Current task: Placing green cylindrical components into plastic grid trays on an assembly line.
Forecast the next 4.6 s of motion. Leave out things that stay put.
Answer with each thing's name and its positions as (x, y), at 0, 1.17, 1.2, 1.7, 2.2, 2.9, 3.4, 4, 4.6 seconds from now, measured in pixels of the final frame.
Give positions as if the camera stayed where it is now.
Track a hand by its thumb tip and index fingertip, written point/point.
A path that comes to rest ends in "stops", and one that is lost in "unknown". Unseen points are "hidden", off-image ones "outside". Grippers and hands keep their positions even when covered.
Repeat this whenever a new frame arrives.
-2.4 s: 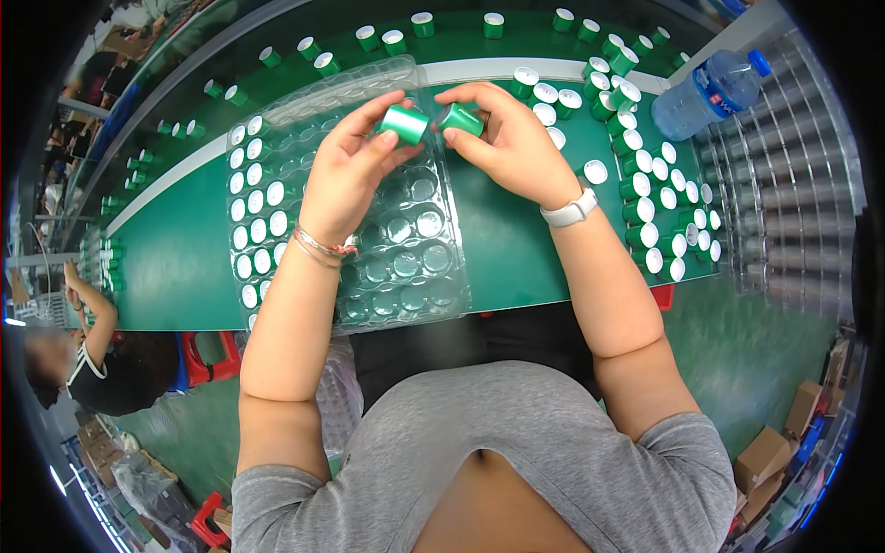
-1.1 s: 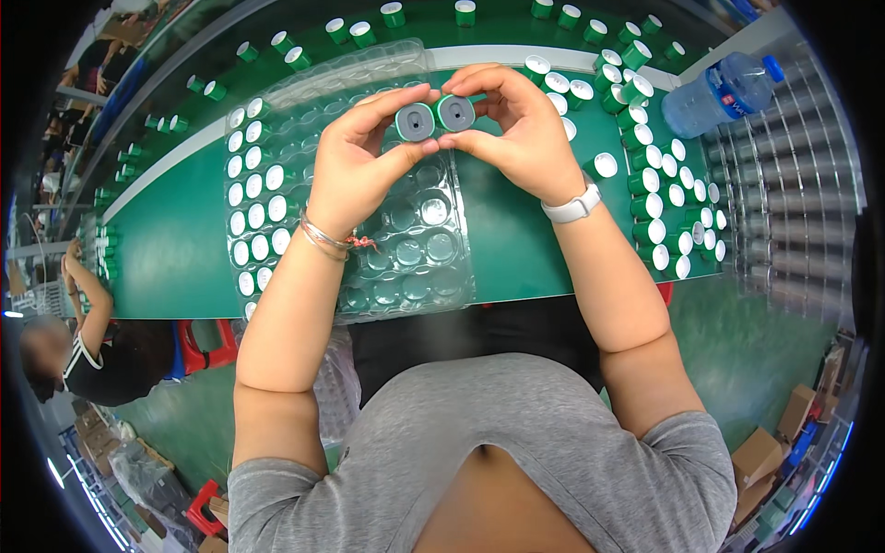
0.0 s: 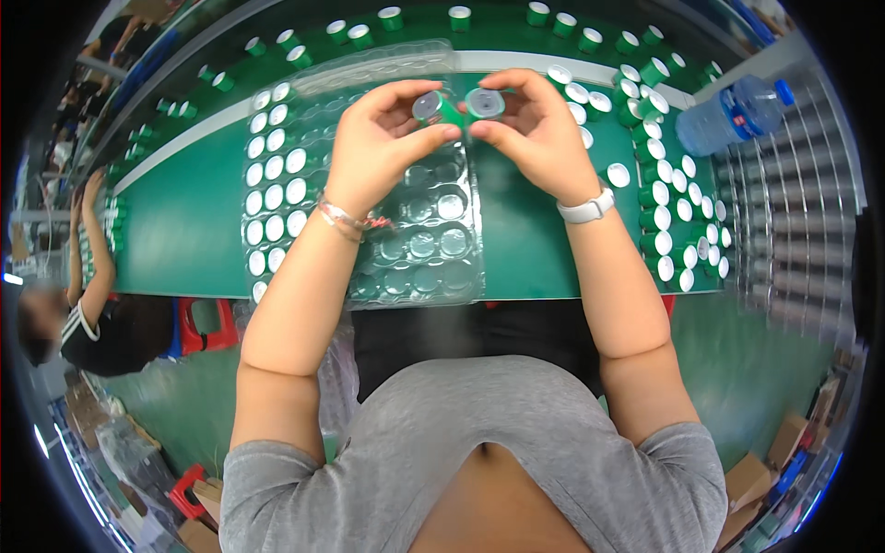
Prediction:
green cylinder with white cap: (434, 108) (288, 111) (285, 113) hidden hidden (323, 118) stops
green cylinder with white cap: (484, 104) (307, 97) (302, 97) (323, 95) stops
green cylinder with white cap: (557, 77) (557, 77) (557, 77) (557, 77) (500, 87) (422, 108) (414, 99) (411, 93) (460, 97)
green cylinder with white cap: (575, 95) (575, 95) (575, 95) (575, 95) (527, 85) (449, 78) (449, 93) (449, 91) (480, 103)
left hand: (447, 130)/(439, 87) (279, 113)/(275, 94) (277, 113)/(275, 95) (298, 117)/(292, 100) (306, 113)/(296, 96) (422, 115)/(413, 83) (411, 108)/(403, 79) (411, 103)/(407, 77) (437, 100)/(435, 80)
right hand: (473, 132)/(478, 86) (304, 118)/(293, 95) (303, 116)/(290, 96) (427, 73)/(426, 46) (561, 84)/(549, 74) (442, 89)/(443, 64) (453, 97)/(441, 79) (458, 110)/(449, 69) (480, 117)/(470, 87)

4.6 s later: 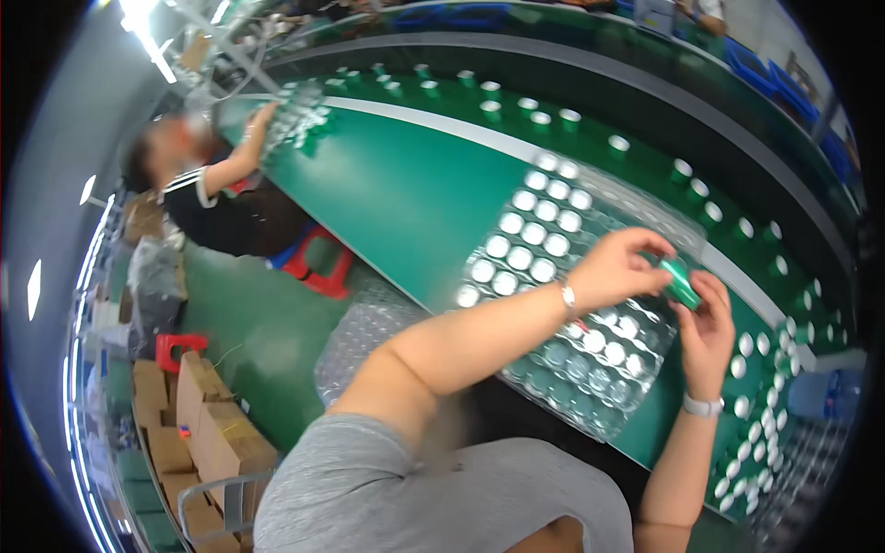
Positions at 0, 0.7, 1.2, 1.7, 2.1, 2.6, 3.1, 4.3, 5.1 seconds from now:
green cylinder with white cap: (672, 274) (662, 280) (666, 276) (666, 279) (659, 267) (657, 283) (658, 286) (660, 283) (665, 283)
left hand: (662, 276)/(667, 252) (648, 295)/(664, 255) (650, 289)/(672, 256) (655, 299)/(679, 259) (655, 288)/(673, 227) (660, 308)/(674, 262) (660, 310)/(672, 273) (662, 306)/(672, 271) (664, 302)/(677, 274)

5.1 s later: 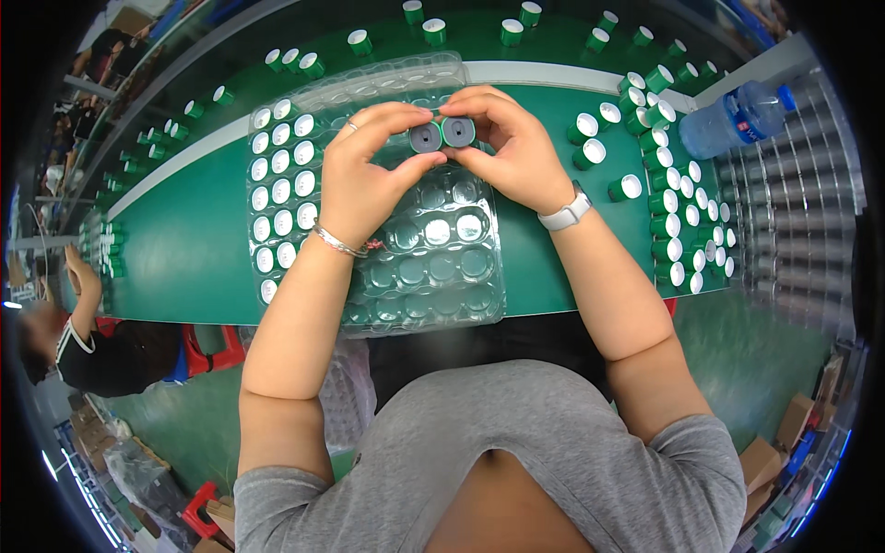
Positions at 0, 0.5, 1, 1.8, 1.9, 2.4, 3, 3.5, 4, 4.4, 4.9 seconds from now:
green cylinder with white cap: (425, 137) (406, 163) (324, 100) hidden hidden hidden hidden hidden hidden hidden hidden
green cylinder with white cap: (458, 131) (375, 99) hidden hidden hidden hidden (290, 103) stops
green cylinder with white cap: (590, 153) (590, 153) (590, 153) (590, 153) (590, 153) (590, 153) (590, 153) (574, 149) (557, 145) (531, 135) (428, 135)
green cylinder with white cap: (584, 127) (584, 127) (584, 127) (584, 127) (584, 127) (584, 127) (584, 127) hidden hidden hidden (463, 105)
left hand: (437, 157)/(425, 119) (425, 188)/(393, 139) (325, 115)/(296, 90) (302, 107)/(299, 85) (305, 106)/(302, 85) (347, 104)/(344, 88) (342, 113)/(336, 93) (356, 118)/(355, 99) (360, 117)/(368, 109) (393, 131)/(386, 112) (442, 154)/(433, 116)
right hand: (454, 150)/(442, 112) (376, 114)/(376, 80) (305, 82)/(290, 64) unknown

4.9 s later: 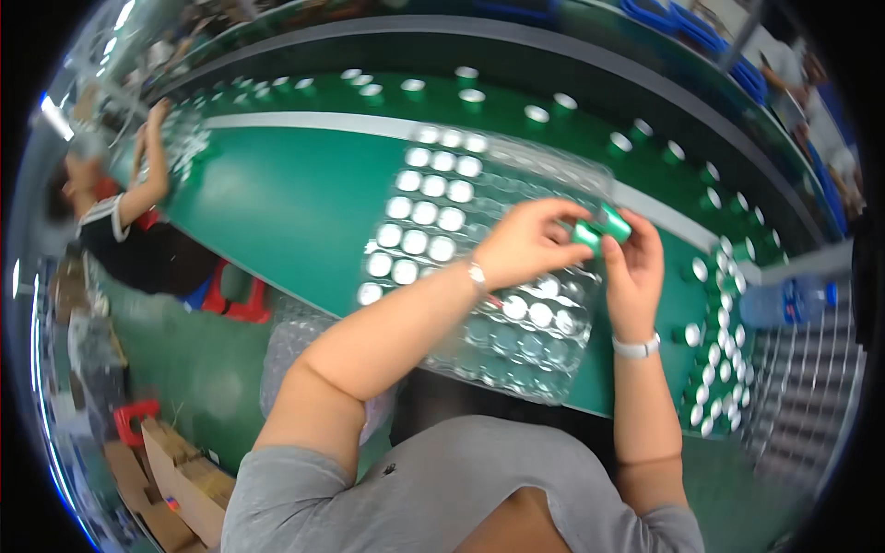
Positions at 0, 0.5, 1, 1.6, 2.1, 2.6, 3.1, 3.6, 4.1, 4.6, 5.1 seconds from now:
green cylinder with white cap: (588, 236) (584, 226) (581, 227) (571, 235) (565, 222) (569, 230) (566, 233) (554, 207) (448, 254) (432, 349) (437, 349)
green cylinder with white cap: (614, 224) (619, 237) (622, 239) (604, 247) (613, 235) (605, 242) (606, 244) (617, 235) (593, 248) (557, 281) (455, 327)
left hand: (585, 255)/(585, 220) (564, 243)/(568, 200) (563, 246)/(570, 205) (559, 223)/(550, 216) (570, 234)/(567, 195) (572, 259)/(570, 214) (563, 260)/(568, 212) (556, 227)/(557, 178) (449, 275)/(459, 239) (427, 363)/(437, 338) (422, 354)/(425, 297)
right hand: (605, 240)/(620, 210) (600, 250)/(609, 223) (602, 250)/(609, 218) (595, 237)/(587, 227) (592, 245)/(597, 208) (588, 253)/(587, 213) (589, 253)/(586, 211) (600, 240)/(600, 202) (577, 249)/(578, 218) (545, 282)/(547, 251) (445, 333)/(435, 298)

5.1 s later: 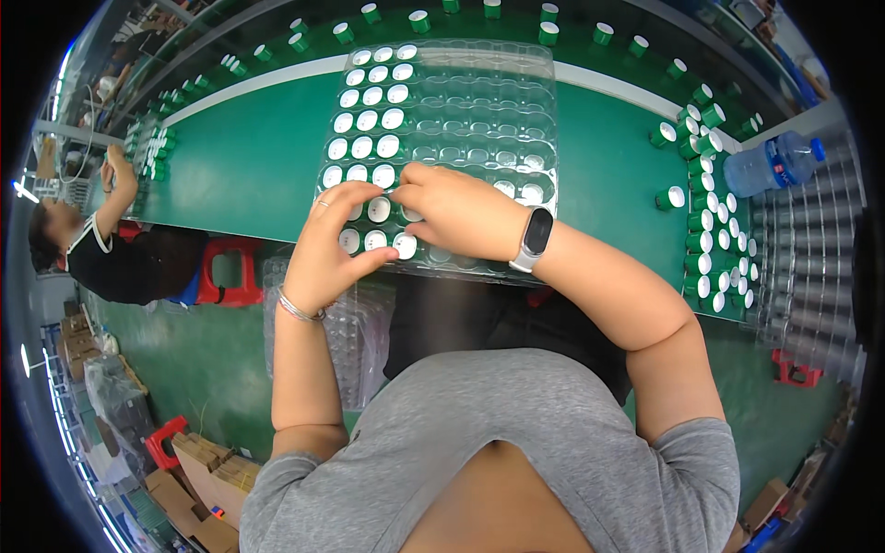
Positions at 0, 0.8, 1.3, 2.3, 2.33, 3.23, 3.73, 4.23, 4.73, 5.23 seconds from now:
green cylinder with white cap: (492, 7) (492, 7) (492, 7) outside outside (623, 136) stops
green cylinder with white cap: (549, 12) (549, 12) (549, 12) (549, 12) (549, 12) (487, 7) (466, 7) (598, 69) (617, 104) (617, 104)
green cylinder with white cap: (603, 33) (603, 33) (603, 33) (603, 33) (603, 33) (603, 33) (603, 33) (603, 33) (577, 46) (548, 62)
green cylinder with white cap: (637, 46) (637, 46) (637, 46) (637, 46) (637, 46) (637, 46) (637, 46) (637, 46) (581, 14) outside
left hand: (392, 256)/(381, 194) (395, 71)/(377, 31) (417, 30)/(400, 0) (451, 14)/(443, 2) (456, 11)/outside (532, 38)/outside (475, 17)/(471, 2) (592, 81)/(607, 68) (562, 40)/(567, 12) (525, 14)/(518, 4)
right hand: (413, 232)/(396, 199) (423, 245)/(405, 210) (425, 256)/(407, 223) (420, 262)/(409, 232) stops

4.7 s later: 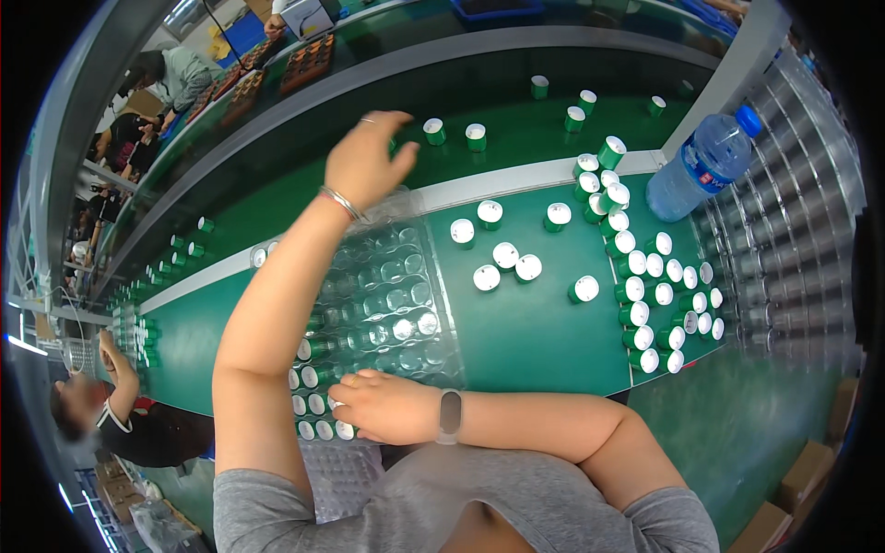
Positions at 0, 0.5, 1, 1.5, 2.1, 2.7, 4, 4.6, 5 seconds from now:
green cylinder with white cap: (364, 199) (351, 249) (342, 295) (376, 257) (401, 252) (379, 267) (383, 264) (385, 268) (388, 250)
green cylinder with white cap: (383, 134) (368, 135) (335, 267) (280, 300) (281, 295) (313, 296) (298, 299) (309, 299) (303, 296)
left hand: (414, 159)/(408, 120) (378, 138)/(370, 128) (336, 237)/(367, 243) (341, 260)/(350, 241) (346, 266)/(354, 234) (385, 286)/(367, 244) (362, 280)/(345, 244) (367, 291)/(341, 240) (351, 275)/(345, 240)
right hand: (364, 433)/(346, 417) (356, 436)/(343, 421) (364, 304)/(364, 271) (387, 259)/(391, 227) (413, 231)/(400, 227) (404, 243)/(387, 238) (396, 262)/(393, 235) (404, 279)/(380, 226) (405, 266)/(386, 224)

